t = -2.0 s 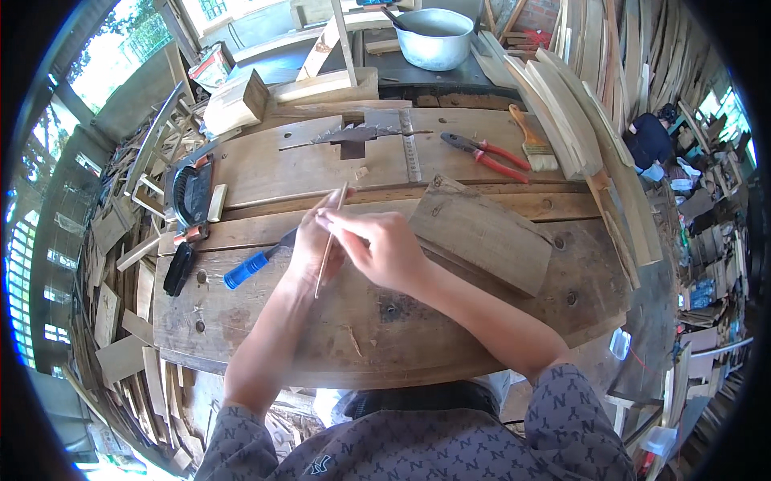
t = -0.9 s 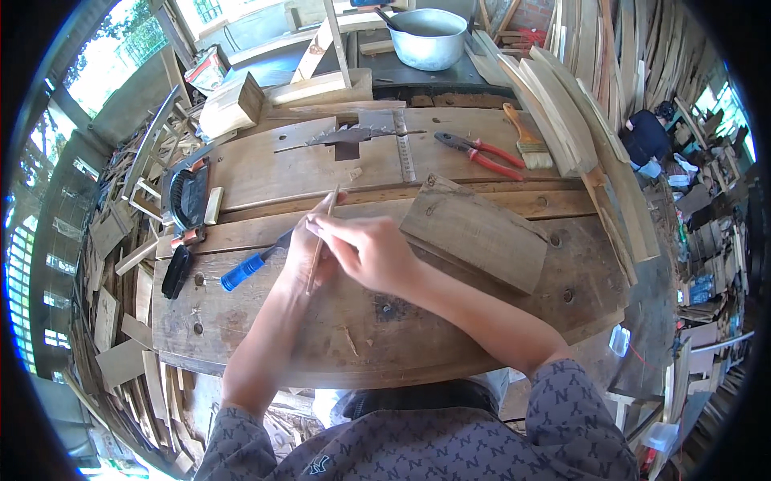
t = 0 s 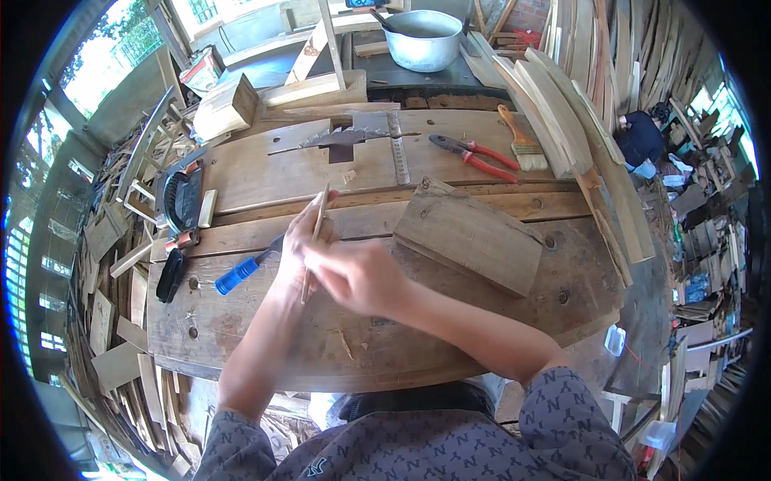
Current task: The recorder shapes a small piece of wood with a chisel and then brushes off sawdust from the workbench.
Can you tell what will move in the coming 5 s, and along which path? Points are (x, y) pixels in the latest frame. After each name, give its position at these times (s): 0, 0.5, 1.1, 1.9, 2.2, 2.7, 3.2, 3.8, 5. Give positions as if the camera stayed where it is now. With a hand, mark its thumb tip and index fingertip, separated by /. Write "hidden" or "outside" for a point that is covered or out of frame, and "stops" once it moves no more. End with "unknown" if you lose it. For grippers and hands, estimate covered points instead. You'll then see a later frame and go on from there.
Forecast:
folded purple sandpaper strip: (304, 248) (304, 235) (302, 242) (302, 253) (305, 236) (290, 276) (300, 254) (292, 268) (317, 212)
right hand: (312, 268)/(295, 246) (317, 261)/(300, 239) (313, 264)/(298, 246) (321, 262)/(303, 247) (321, 254)/(306, 236) (308, 280)/(291, 262) (312, 270)/(294, 252) (314, 277)/(296, 261) (332, 225)/(318, 207)

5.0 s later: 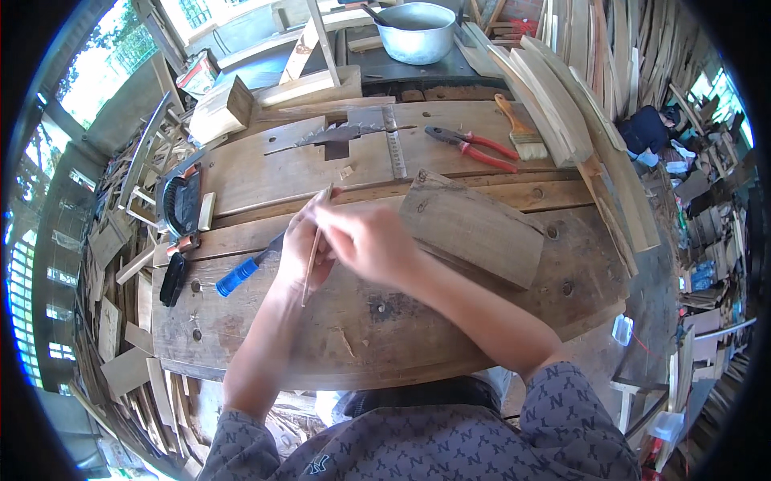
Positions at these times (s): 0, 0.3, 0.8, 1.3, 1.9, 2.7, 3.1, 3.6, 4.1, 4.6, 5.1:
folded purple sandpaper strip: (312, 210) (320, 202) (315, 212) (321, 211) (333, 194) (326, 200) (320, 193) (314, 217) (326, 205) (311, 227) (318, 217)
left hand: (317, 199)/(335, 191) (321, 199)/(337, 192) (319, 198)/(338, 196) (322, 195)/(340, 196) (328, 198)/(347, 203) (324, 195)/(343, 196) (320, 199)/(338, 201) (324, 194)/(343, 192) stops
right hand: (328, 222)/(313, 205) (330, 224)/(315, 206) (330, 227)/(316, 208) (331, 224)/(317, 203) (338, 211)/(330, 194) (335, 224)/(320, 207) (332, 213)/(322, 199) (334, 226)/(318, 207) (335, 219)/(319, 203) (334, 224)/(321, 210) (333, 226)/(320, 211)

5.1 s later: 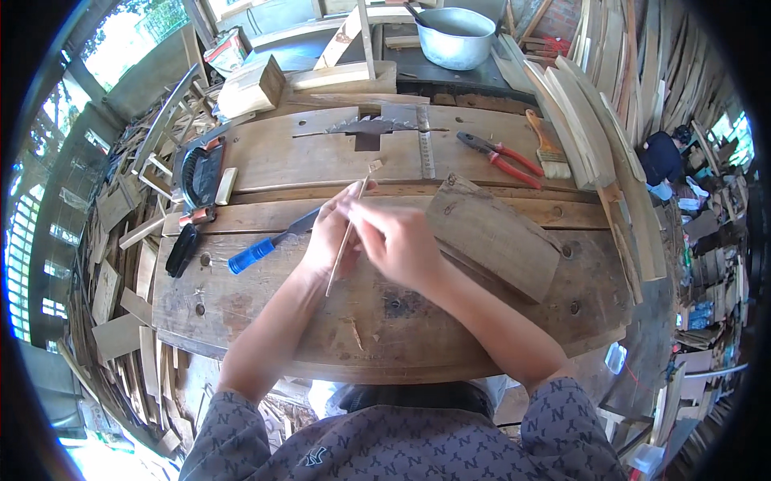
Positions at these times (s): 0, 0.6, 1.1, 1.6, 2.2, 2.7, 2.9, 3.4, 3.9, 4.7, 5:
thin flat wooden slat: (347, 234) (334, 238) (333, 238) (311, 225) (292, 218) (305, 221) stops
folded purple sandpaper strip: (345, 207) (335, 212) (342, 215) (356, 214) (350, 213) (361, 204) (354, 208) stops
left hand: (354, 189)/(372, 188) (342, 185)/(359, 186) (340, 193)/(357, 187) (311, 195)/(335, 193) (295, 193)/(314, 192) (312, 188)/(330, 184) (309, 191)/(332, 180) (317, 192)/(333, 179) (318, 192)/(340, 179) (314, 193)/(334, 180) (312, 191)/(333, 179)
right hand: (359, 217)/(348, 201) (347, 230)/(337, 206) (347, 231)/(336, 211) (329, 221)/(338, 223) (327, 218)/(339, 227) (337, 207)/(346, 215) (331, 214)/(339, 219) (334, 220)/(343, 226) (334, 221)/(338, 223) stops

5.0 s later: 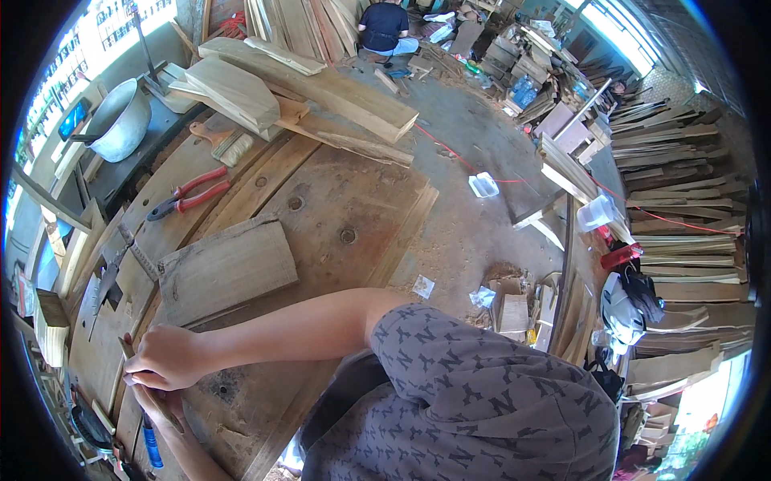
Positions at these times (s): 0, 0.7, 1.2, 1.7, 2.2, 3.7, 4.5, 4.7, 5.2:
thin flat wooden slat: (151, 388) (156, 390) (163, 380) (166, 378) (150, 383) (213, 373) (299, 264) (290, 263) (275, 268)
folded purple sandpaper strip: (128, 378) (125, 377) (121, 371) (124, 370) (120, 369) (246, 198) stops
left hand: (127, 367)/(129, 340) (132, 373)/(141, 353) (136, 349)/(145, 345) (135, 355)/(145, 338) (127, 361)/(135, 343) (178, 359)/(173, 349) (251, 289)/(228, 241) (251, 290)/(225, 242) (241, 303)/(213, 254)
right hand: (141, 382)/(143, 378) (137, 380)/(140, 374) (141, 365)/(123, 360) (145, 369)/(127, 364) (142, 378)/(127, 369) (219, 341)/(245, 402) (320, 254)/(324, 308) (310, 259)/(305, 310) (291, 259)/(284, 309)

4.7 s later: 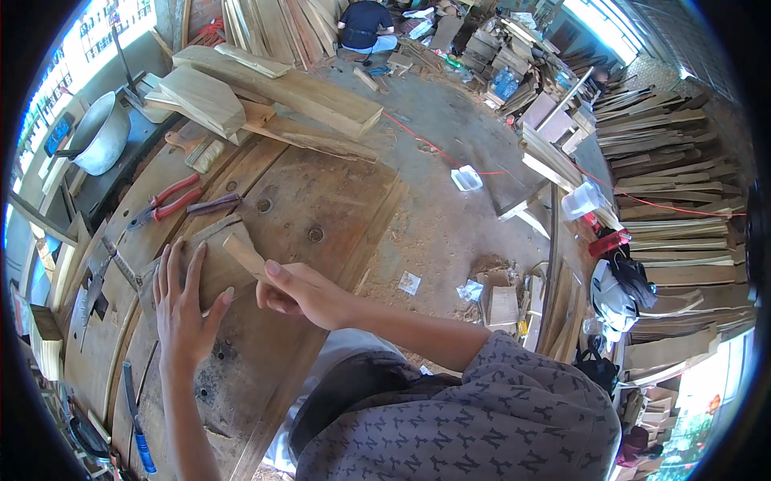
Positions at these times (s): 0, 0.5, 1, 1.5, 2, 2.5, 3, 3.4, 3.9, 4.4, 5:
thin flat wooden slat: (255, 265) (242, 270) (240, 277) (241, 280) (244, 274) (275, 231) (259, 240) (225, 228) (135, 244) (172, 209) (199, 166)
thick wooden board: (205, 274) (198, 283) (193, 289) (191, 313) (202, 338) (206, 335) (204, 345) (209, 351) (209, 351) (191, 349) (208, 332)
left hand: (224, 293)/(197, 247) (216, 307)/(187, 260) (209, 321)/(176, 263) (205, 344)/(161, 292) (223, 377)/(177, 344) (243, 382)/(191, 349) (224, 393)/(169, 376) (213, 416)/(193, 414) (264, 426)/(193, 423) (254, 420)/(167, 413) (230, 415)/(176, 407)
right hand: (272, 260)/(275, 310) (255, 261)/(255, 311) (246, 267)/(267, 303) (246, 271)/(272, 302) (253, 267)/(274, 301) (288, 215)/(285, 267) (279, 223)/(278, 279) (239, 222)/(240, 268) (136, 247)/(159, 272) (175, 177)/(173, 229) (209, 134)/(189, 170)

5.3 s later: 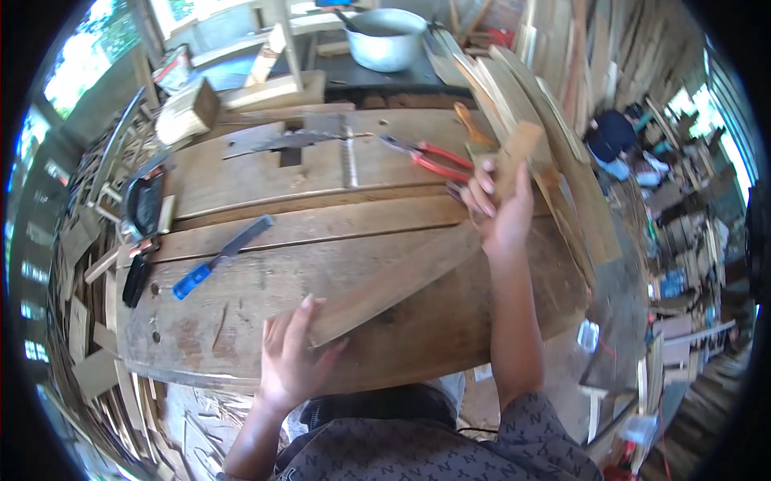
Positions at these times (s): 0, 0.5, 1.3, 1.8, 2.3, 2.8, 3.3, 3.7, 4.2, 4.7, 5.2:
thin flat wooden slat: (506, 171) (497, 166) (506, 161) (451, 181) (439, 189) (436, 187) (433, 186) (434, 187) (431, 189) (435, 186) (412, 180)
thick wooden board: (398, 289) (344, 311) stops
blue-handled chisel: (216, 261) (216, 261) (216, 261) (216, 261) (216, 259) (213, 259) (208, 262) (198, 222) (214, 197) (221, 207) (221, 207)
left hand: (334, 348)/(308, 297) (363, 425)/(377, 426) (287, 428)/(283, 411) (218, 287)/(198, 260) (210, 283)/(197, 273) (206, 278)/(194, 282) (201, 274)/(191, 282) (193, 234)/(181, 243) (215, 213)/(198, 217) (282, 193)/(269, 183) (295, 181)/(281, 171)
right hand: (530, 159)/(492, 167) (513, 149)/(472, 162) (515, 147)/(480, 162) (473, 166)/(438, 198) (463, 175)/(422, 216) (458, 175)/(415, 216) (456, 174)/(415, 216) (455, 174)/(415, 216) (451, 177)/(414, 219) (450, 177)/(415, 220) (430, 180)/(399, 222)

